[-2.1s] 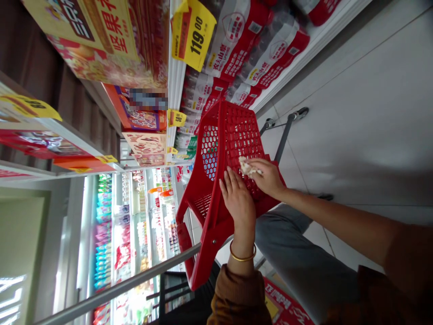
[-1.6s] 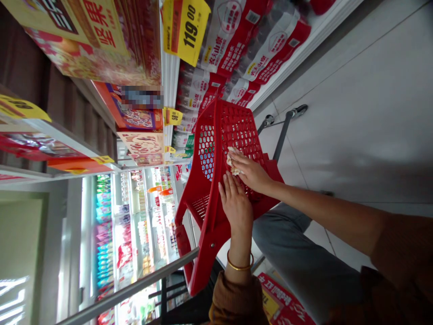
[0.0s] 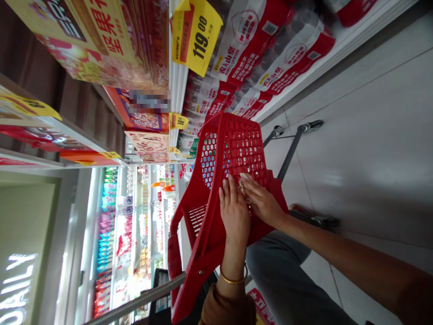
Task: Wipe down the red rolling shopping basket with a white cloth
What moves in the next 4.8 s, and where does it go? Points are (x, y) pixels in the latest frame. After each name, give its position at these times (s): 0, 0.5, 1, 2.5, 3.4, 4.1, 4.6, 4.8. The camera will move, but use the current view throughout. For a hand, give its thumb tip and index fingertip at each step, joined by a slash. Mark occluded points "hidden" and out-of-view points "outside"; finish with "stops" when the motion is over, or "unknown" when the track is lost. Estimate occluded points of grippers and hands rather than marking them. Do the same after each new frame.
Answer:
white cloth: (244, 183) (256, 174) (250, 172) (256, 181) (260, 166) (263, 179) (248, 151) (249, 158)
left hand: (239, 197)/(238, 181) (242, 187)/(240, 169) (242, 188)/(244, 172) (244, 183)/(246, 170) (246, 194)/(250, 181) (246, 180)/(244, 165) stops
right hand: (248, 197)/(239, 183) (259, 179)/(250, 171) (255, 182)/(243, 168) (259, 191)/(249, 180) (265, 176)/(256, 162) (268, 185)/(257, 179) (253, 164)/(241, 148) (252, 170)/(242, 158)

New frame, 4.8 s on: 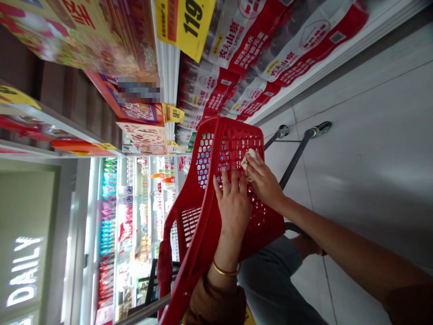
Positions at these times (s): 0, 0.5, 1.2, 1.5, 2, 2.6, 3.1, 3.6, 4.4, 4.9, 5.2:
white cloth: (248, 162) (254, 179) (239, 167) (242, 180) (227, 150) (236, 175) (231, 132) (235, 158) (241, 150) (250, 155) (249, 144)
left hand: (242, 189)/(243, 173) (235, 188)/(238, 170) (231, 191)/(237, 172) (229, 190)/(231, 170) (225, 192)/(225, 169) (230, 180)/(230, 162) (230, 175)/(231, 155) (231, 173)/(231, 157) (234, 174)/(233, 158) stops
right hand: (251, 176)/(240, 163) (257, 186)/(246, 181) (246, 180)/(230, 171) (247, 188)/(236, 182) (232, 160)/(215, 150) (239, 185)/(224, 181) (236, 144)/(219, 131) (241, 167)/(228, 160) (244, 160)/(232, 150) (254, 163)/(244, 154) (252, 152)/(241, 140)

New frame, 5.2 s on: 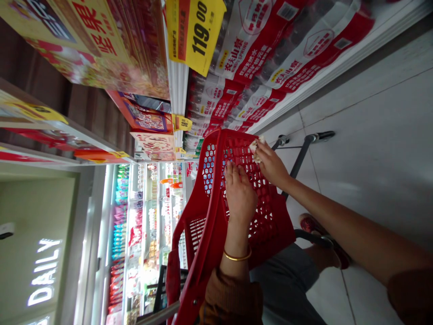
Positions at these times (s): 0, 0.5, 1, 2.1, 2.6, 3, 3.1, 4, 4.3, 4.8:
red rolling shopping basket: (230, 202) (229, 202) (228, 203) (229, 206) (228, 210) (227, 210) (227, 210) (221, 211) (216, 211) (208, 223)
white cloth: (256, 151) (264, 154) (246, 141) (229, 142) (225, 157) (222, 168) (223, 169) (225, 185) (224, 205) (224, 219)
left hand: (244, 183)/(241, 165) (241, 182)/(239, 165) (232, 180)/(221, 164) (236, 190)/(229, 170) (227, 194)/(217, 170) (222, 210)/(216, 187) (223, 211)/(216, 187) (217, 237)/(212, 212) (220, 234)/(213, 211) (213, 248)/(205, 230)
right hand: (259, 158)/(247, 147) (266, 159)/(259, 147) (251, 145)/(241, 141) (229, 159)/(217, 151) (229, 173)/(218, 169) (226, 183)/(215, 180) (226, 184)/(214, 182) (227, 201)/(214, 192) (228, 214)/(213, 203) (231, 228)/(214, 217)

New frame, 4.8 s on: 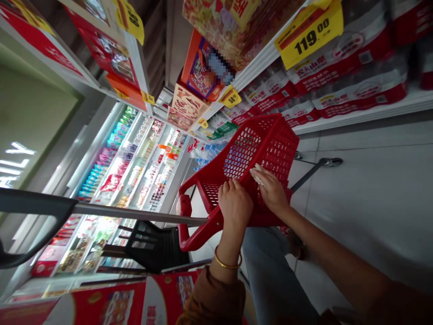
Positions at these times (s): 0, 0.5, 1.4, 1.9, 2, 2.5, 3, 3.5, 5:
red rolling shopping basket: (244, 172) (237, 175) (231, 185) (228, 185) (227, 187) (224, 190) (224, 191) (224, 192) (260, 199)
white cloth: (258, 173) (254, 184) (247, 201) (239, 213) (237, 214) (232, 221) (214, 216) (224, 211) (233, 219)
left hand: (242, 189)/(236, 177) (241, 194)/(236, 183) (223, 220)/(221, 203) (226, 218)/(223, 203) (227, 222)/(222, 205) (221, 231)/(217, 212) (221, 233)/(218, 215) (221, 233)/(217, 215) (223, 230)/(222, 213)
right hand: (260, 181)/(251, 170) (256, 191)/(247, 177) (250, 206)/(240, 192) (241, 218)/(230, 205) (239, 220)/(228, 207) (233, 224)/(223, 213) (214, 223)/(205, 212) (224, 219)/(220, 209) (237, 223)/(229, 216)

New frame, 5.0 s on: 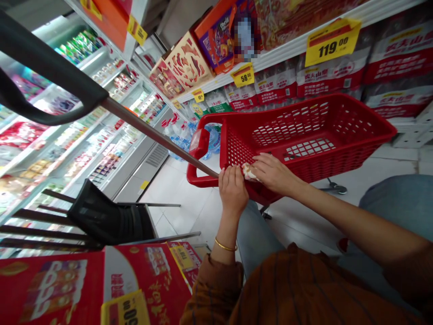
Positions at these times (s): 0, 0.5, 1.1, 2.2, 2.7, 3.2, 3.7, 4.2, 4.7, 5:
white cloth: (250, 172) (256, 165) (256, 166) (264, 166) (262, 168) (266, 166) (278, 164) (267, 166) (277, 164) (276, 163)
left hand: (240, 179)/(239, 166) (245, 178)/(243, 166) (245, 179)/(244, 166) (245, 177)/(244, 165) (246, 176)/(248, 165) (260, 175)/(260, 161) (261, 175)/(263, 162) stops
right hand: (255, 174)/(246, 169) (259, 172)/(247, 166) (255, 171)/(246, 160) (260, 174)/(252, 162) (262, 173)/(252, 166) (267, 171)/(259, 159) (281, 169)/(270, 160) (272, 170)/(263, 160) (279, 168)/(270, 159) (276, 167)/(268, 157)

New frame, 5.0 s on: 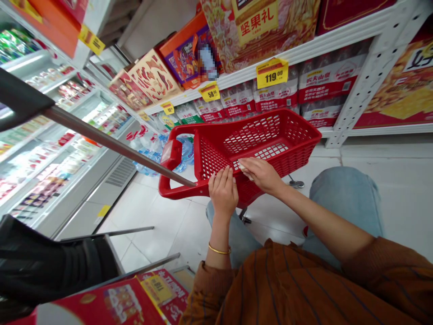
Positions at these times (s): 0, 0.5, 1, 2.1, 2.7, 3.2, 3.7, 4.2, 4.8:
white cloth: (243, 167) (243, 166) (239, 167) (251, 161) (264, 159) (249, 160) (260, 156) (244, 162) (259, 164)
left hand: (233, 180)/(234, 168) (231, 180)/(233, 168) (233, 178)/(234, 167) (249, 173)/(246, 159) (248, 172)/(247, 161) (247, 172)/(248, 161) (244, 171)/(246, 161) (239, 171)/(241, 164) (237, 173)/(240, 166)
right hand: (243, 171)/(236, 163) (247, 172)/(238, 165) (241, 173)/(233, 165) (254, 168)/(245, 159) (265, 162)/(258, 155) (252, 165)/(245, 158) (262, 162)/(255, 154) (247, 168)/(240, 161) (260, 169)/(252, 161)

